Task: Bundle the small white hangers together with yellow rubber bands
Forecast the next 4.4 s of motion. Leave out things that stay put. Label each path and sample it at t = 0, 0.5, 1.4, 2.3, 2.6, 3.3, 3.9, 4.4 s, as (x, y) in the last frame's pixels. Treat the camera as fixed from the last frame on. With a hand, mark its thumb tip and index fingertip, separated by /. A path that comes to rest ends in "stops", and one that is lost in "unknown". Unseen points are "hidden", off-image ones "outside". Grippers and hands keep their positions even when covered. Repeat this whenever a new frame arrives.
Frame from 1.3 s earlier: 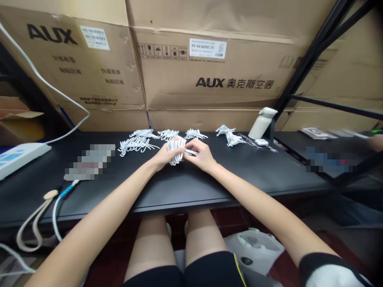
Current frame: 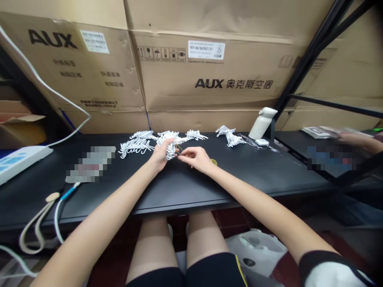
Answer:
bunch of small white hangers: (172, 147) (172, 147) (178, 154) (184, 155) (181, 153) (187, 155) stops
yellow rubber band: (179, 151) (177, 148) (190, 154) (193, 149) (191, 146) hidden hidden hidden
left hand: (174, 139)/(174, 141) (173, 139)/(173, 142) (185, 148)/(185, 150) (191, 157)/(193, 153) (189, 153)/(190, 150) (192, 164)/(193, 155) (196, 168)/(189, 152) (194, 171)/(194, 152)
right hand: (179, 157)/(180, 157) (178, 162)/(177, 165) (192, 141)/(193, 145) (200, 138)/(198, 136) (193, 140)/(193, 135) (180, 160)/(179, 150) (181, 159)/(181, 154) (184, 161)/(185, 157)

